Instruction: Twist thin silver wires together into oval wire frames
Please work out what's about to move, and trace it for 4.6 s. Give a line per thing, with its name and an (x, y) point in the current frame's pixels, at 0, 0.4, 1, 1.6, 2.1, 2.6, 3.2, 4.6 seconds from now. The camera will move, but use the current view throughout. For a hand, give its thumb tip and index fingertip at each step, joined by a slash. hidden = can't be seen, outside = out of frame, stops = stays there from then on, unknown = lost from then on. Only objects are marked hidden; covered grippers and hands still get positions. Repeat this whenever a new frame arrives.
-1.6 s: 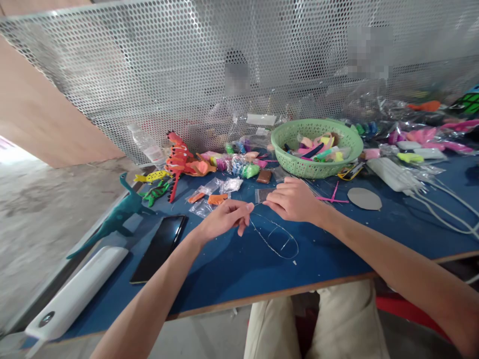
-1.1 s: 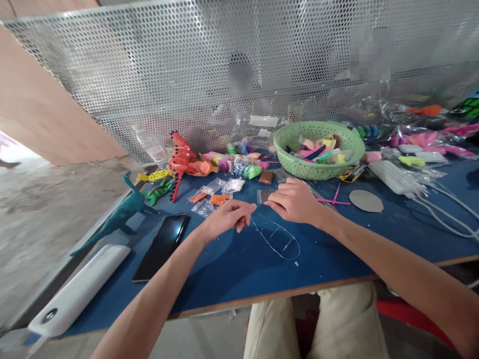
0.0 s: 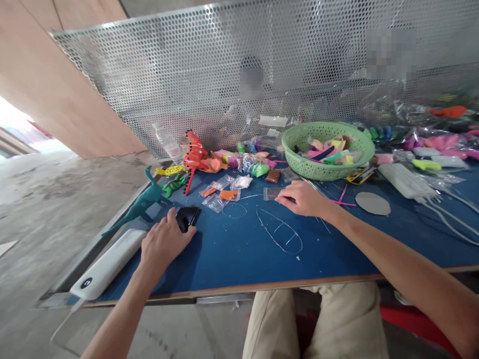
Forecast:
long oval silver wire frame: (280, 231) (280, 231) (280, 231) (280, 231) (274, 216) (274, 216) (280, 201) (270, 202)
short straight silver wire: (251, 196) (251, 196) hidden hidden (255, 203) (250, 216) hidden hidden
left hand: (194, 223)/(175, 209) (217, 207)/(205, 195) (264, 207)/(258, 202) (262, 201)/(262, 201) (260, 185)/(261, 186) (262, 184)/(263, 185) (265, 188)/(264, 186) (263, 189)/(265, 188)
right hand: (278, 200)/(279, 204) (279, 199)/(280, 204) (293, 182)/(294, 190) (283, 174)/(278, 177) (280, 188)/(276, 188) (274, 199)/(273, 204) (282, 185)/(283, 193) (282, 189)/(283, 190)

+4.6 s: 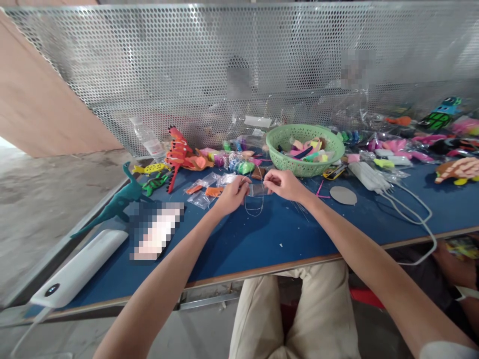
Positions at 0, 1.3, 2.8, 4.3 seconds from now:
left hand: (248, 185)/(250, 184) (248, 183)/(246, 178) (246, 184)/(245, 187) (245, 183)/(241, 192)
right hand: (266, 184)/(266, 186) (262, 182)/(264, 177) (260, 184)/(258, 185) (256, 188)/(250, 190)

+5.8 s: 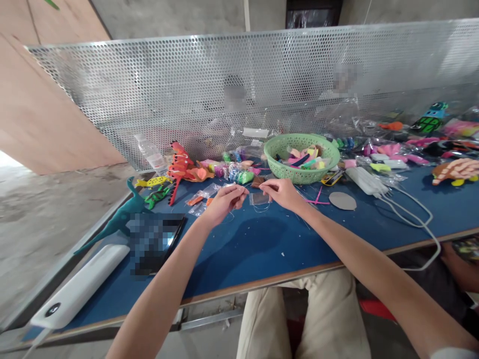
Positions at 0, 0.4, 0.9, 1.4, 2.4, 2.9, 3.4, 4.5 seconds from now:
long oval silver wire frame: (259, 197) (256, 192) (255, 198) (255, 201) (253, 199) (254, 199) (250, 194) (247, 186)
left hand: (244, 189)/(247, 194) (246, 191)/(249, 197) (251, 200)/(249, 202) (252, 206)/(244, 209) (250, 202)/(256, 200) (246, 202)/(254, 200) (241, 192)/(242, 185) (239, 184)/(242, 185)
right hand: (262, 188)/(261, 192) (263, 186)/(261, 188) (259, 198)/(258, 199) (257, 201)/(260, 202) (259, 197)/(256, 199) (260, 199)/(258, 201) (263, 194)/(260, 196) (269, 181)/(265, 178)

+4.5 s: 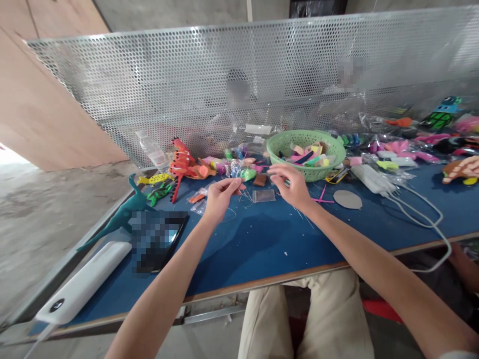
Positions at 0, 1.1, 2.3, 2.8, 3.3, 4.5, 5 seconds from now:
long oval silver wire frame: (250, 183) (258, 199) (251, 184) (252, 192) (254, 194) (254, 185) (259, 199)
left hand: (241, 182)/(245, 183) (256, 199)/(261, 199) (239, 182)/(242, 178) (244, 180)/(250, 184) (248, 183)/(252, 190) (242, 181)/(244, 189) (256, 190)/(257, 200)
right hand: (272, 179)/(268, 176) (263, 193)/(262, 193) (269, 187)/(265, 184) (260, 195)/(254, 196) (260, 196)/(254, 200) (272, 183)/(266, 176) (268, 187)/(263, 188)

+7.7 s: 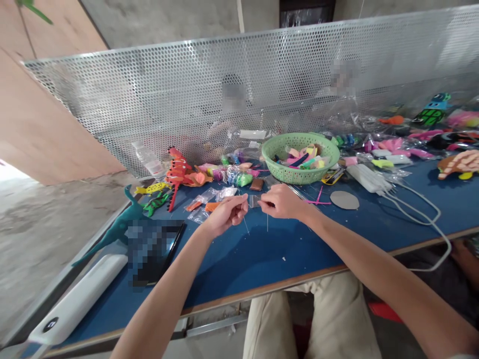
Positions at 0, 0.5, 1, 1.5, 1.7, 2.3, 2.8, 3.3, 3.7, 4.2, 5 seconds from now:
long oval silver wire frame: (254, 204) (253, 204) (252, 206) (253, 207) (252, 206) (251, 210) (253, 211) (218, 199) (239, 204) (245, 212) (249, 212)
left hand: (248, 196)/(244, 210) (251, 201)/(248, 217) (250, 206)/(246, 223) (249, 207)/(245, 223) (250, 207)/(245, 224) (247, 215)/(236, 230) (247, 213)/(249, 222) (222, 187)/(225, 188) (236, 203)/(237, 205) (237, 197)/(238, 201) (247, 199)/(244, 203)
right hand: (261, 202)/(272, 208) (260, 202)/(257, 205) (255, 204)/(266, 213) (257, 204)/(271, 210) (258, 204)/(272, 210) (258, 209)/(273, 215) (261, 203)/(264, 210) (265, 190)/(259, 195) (265, 185)/(259, 188) (267, 181)/(263, 182) (261, 190)/(258, 194)

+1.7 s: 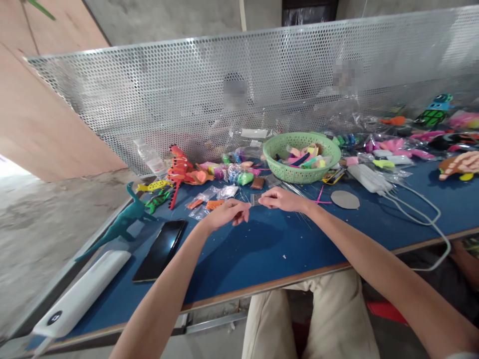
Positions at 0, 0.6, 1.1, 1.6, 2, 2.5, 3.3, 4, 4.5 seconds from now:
long oval silver wire frame: (254, 204) (253, 208) (255, 209) (220, 197) (240, 202) (246, 210) (250, 210) (244, 205) (245, 205)
left hand: (251, 205)/(247, 222) (248, 213)/(238, 228) (249, 211)/(250, 219) (224, 185)/(227, 186) (237, 202)/(238, 203) (238, 195)/(240, 199) (249, 197)/(245, 201) (242, 189)/(241, 191) (244, 187)/(245, 185)
right hand: (259, 202)/(273, 209) (259, 208)/(274, 213) (262, 201)/(265, 208) (267, 189)/(261, 194) (266, 183)/(261, 187) (268, 179)/(264, 181) (262, 188)/(259, 193) (263, 186)/(258, 188) (259, 189)/(253, 193)

